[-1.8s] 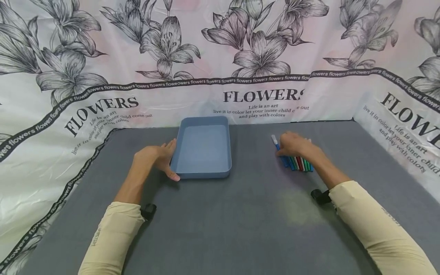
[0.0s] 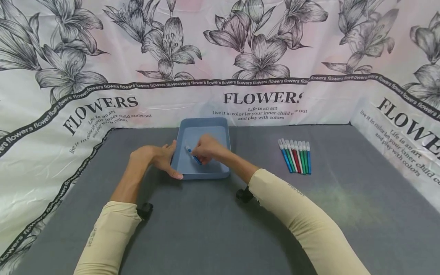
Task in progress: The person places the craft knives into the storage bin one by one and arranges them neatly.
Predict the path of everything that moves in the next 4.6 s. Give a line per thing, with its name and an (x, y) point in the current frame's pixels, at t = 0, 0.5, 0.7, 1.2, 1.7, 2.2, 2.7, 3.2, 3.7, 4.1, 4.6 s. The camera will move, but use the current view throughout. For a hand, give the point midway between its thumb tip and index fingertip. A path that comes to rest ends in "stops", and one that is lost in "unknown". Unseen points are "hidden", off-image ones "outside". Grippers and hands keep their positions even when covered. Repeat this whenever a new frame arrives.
blue craft knife: (194, 155) (183, 161) stops
blue craft knife: (285, 156) (285, 156) (285, 156) (285, 156) (285, 156) (285, 156) (285, 156) (286, 156) (282, 154) (272, 148) (234, 144)
right hand: (197, 156) (187, 162) (187, 164) (193, 150) (246, 142) (279, 149) (288, 155) (288, 157) (287, 154) (276, 150) (239, 146)

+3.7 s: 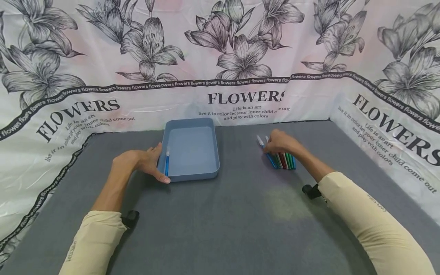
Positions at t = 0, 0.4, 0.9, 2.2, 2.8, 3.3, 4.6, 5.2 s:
blue craft knife: (266, 151) (256, 146) (219, 143) (171, 163) stops
right hand: (272, 151) (262, 147) (225, 145) (178, 160) (177, 159) (211, 138) (277, 148) (276, 153)

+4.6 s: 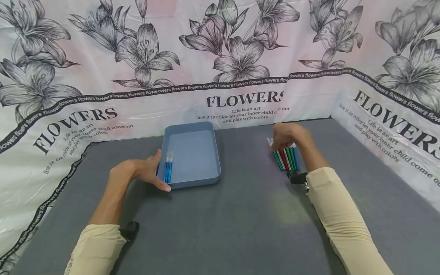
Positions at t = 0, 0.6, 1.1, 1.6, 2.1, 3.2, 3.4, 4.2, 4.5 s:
green craft knife: (276, 155) (277, 154) (273, 154) (267, 141) (247, 137) (187, 165) (180, 165) (172, 169) (173, 169)
right hand: (277, 149) (277, 154) (277, 153) (274, 139) (257, 134) (192, 160) (186, 164) (180, 166) (186, 160)

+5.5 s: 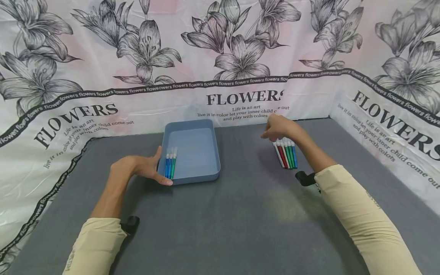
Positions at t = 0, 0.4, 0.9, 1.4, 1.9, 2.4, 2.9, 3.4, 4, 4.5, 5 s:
white craft knife: (278, 154) (278, 154) (275, 153) (266, 145) (230, 142) (188, 155) (180, 164) (177, 166) stops
right hand: (266, 138) (282, 149) (280, 152) (275, 148) (237, 144) (197, 158) (187, 166) (184, 168) (197, 153) (231, 137) (266, 138)

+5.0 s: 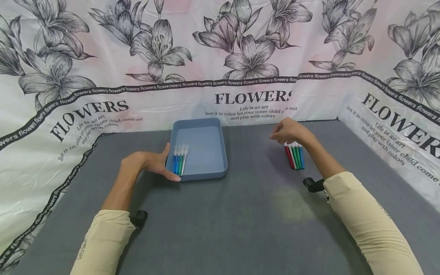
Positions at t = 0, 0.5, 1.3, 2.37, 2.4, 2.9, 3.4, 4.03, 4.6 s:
red craft knife: (289, 154) (289, 154) (286, 154) (230, 146) (225, 147) (197, 161) (187, 163) stops
right hand: (274, 138) (289, 151) (290, 153) (237, 145) (233, 146) (204, 158) (196, 165) (210, 154) (262, 141)

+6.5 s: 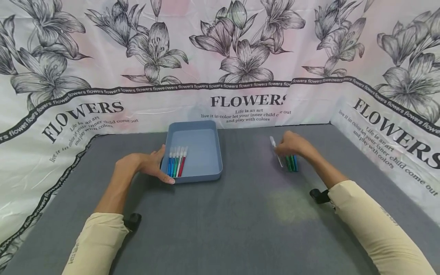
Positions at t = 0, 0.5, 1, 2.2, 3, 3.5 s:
white craft knife: (276, 152) (240, 145) (203, 155) (186, 164) stops
right hand: (284, 152) (249, 148) (212, 156) (193, 166) (270, 147) (287, 154)

